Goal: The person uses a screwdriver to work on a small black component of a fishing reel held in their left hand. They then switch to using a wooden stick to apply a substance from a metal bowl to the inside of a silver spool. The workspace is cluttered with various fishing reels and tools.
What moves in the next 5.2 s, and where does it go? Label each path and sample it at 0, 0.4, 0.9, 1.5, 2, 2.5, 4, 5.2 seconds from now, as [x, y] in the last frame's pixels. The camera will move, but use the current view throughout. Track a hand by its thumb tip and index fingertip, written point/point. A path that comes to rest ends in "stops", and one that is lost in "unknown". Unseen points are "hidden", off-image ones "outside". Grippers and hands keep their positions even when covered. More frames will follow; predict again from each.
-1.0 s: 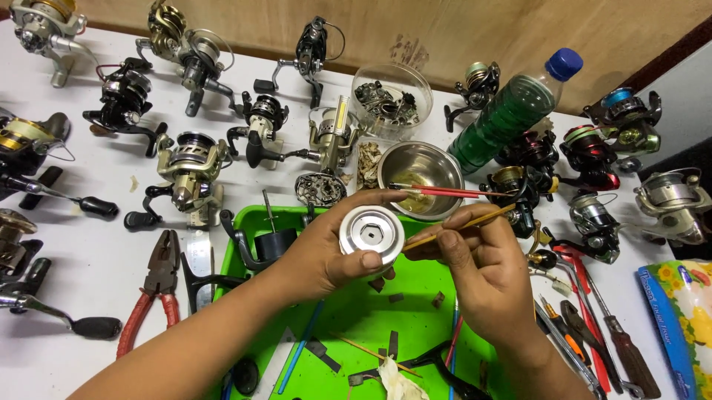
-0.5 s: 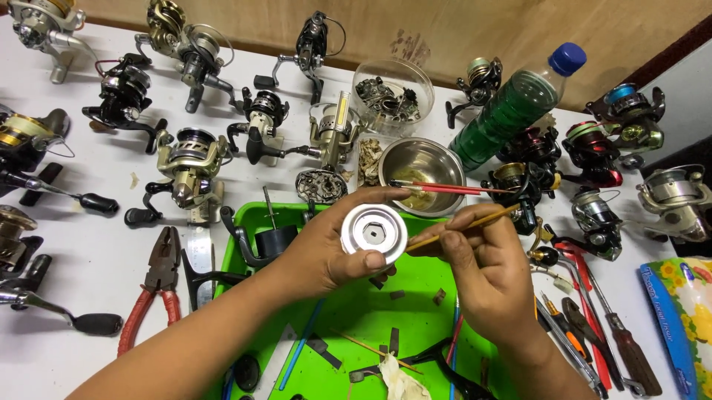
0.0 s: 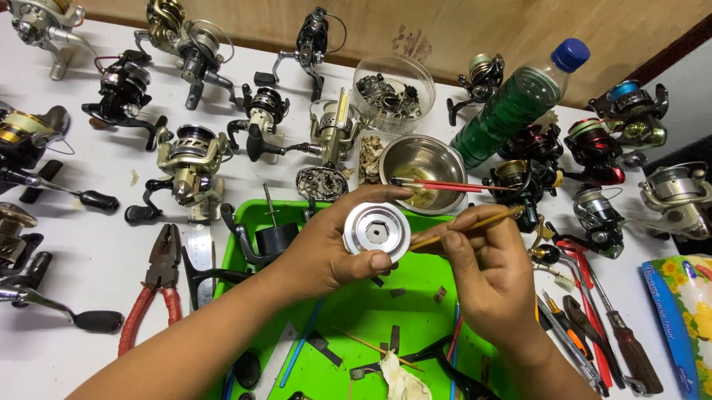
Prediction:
silver reel spool: [376, 232] [378, 231] [378, 230] [380, 230] [381, 229] [382, 228] [383, 228] [345, 190]
left hand: [389, 261]/[406, 197] [392, 259]/[406, 196] [392, 258]/[406, 196] [395, 257]/[406, 199] [399, 253]/[404, 200] [402, 252]/[404, 200] [401, 253]/[403, 202] [362, 195]/[358, 160]
right hand: [448, 237]/[453, 227] [450, 240]/[455, 230] [448, 244]/[453, 233] [454, 236]/[459, 228] [453, 240]/[459, 230] [451, 238]/[460, 229] [456, 230]/[460, 222] [436, 183]/[433, 176]

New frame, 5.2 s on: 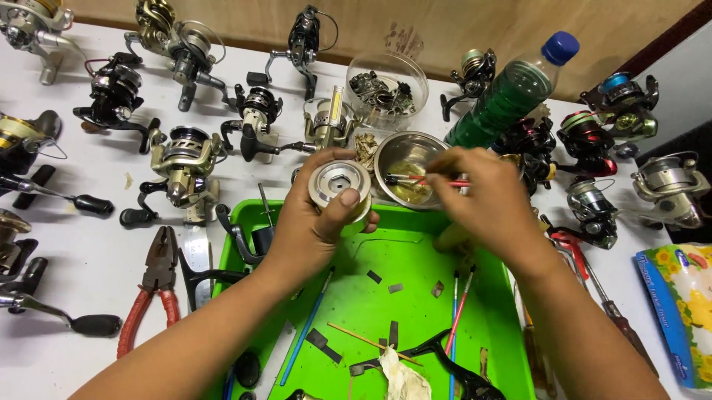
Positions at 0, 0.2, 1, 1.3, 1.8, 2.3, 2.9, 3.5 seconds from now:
silver reel spool: [339, 188] [344, 192] [356, 206] stops
thin wooden stick: hidden hidden [467, 192] [447, 202] [450, 212] [447, 216] [449, 213] [451, 207]
left hand: [355, 192]/[351, 157] [361, 195]/[358, 165] [373, 226]/[376, 173] [376, 229]/[379, 175] [377, 234]/[381, 181] [381, 234]/[379, 181] [380, 230]/[380, 182] [380, 226]/[380, 181]
right hand: [429, 179]/[427, 172] [408, 185]/[405, 172] [461, 197]/[453, 189] [436, 210]/[428, 201] [437, 217]/[430, 211] [435, 221]/[425, 217] [437, 219]/[433, 214] [442, 212]/[437, 207]

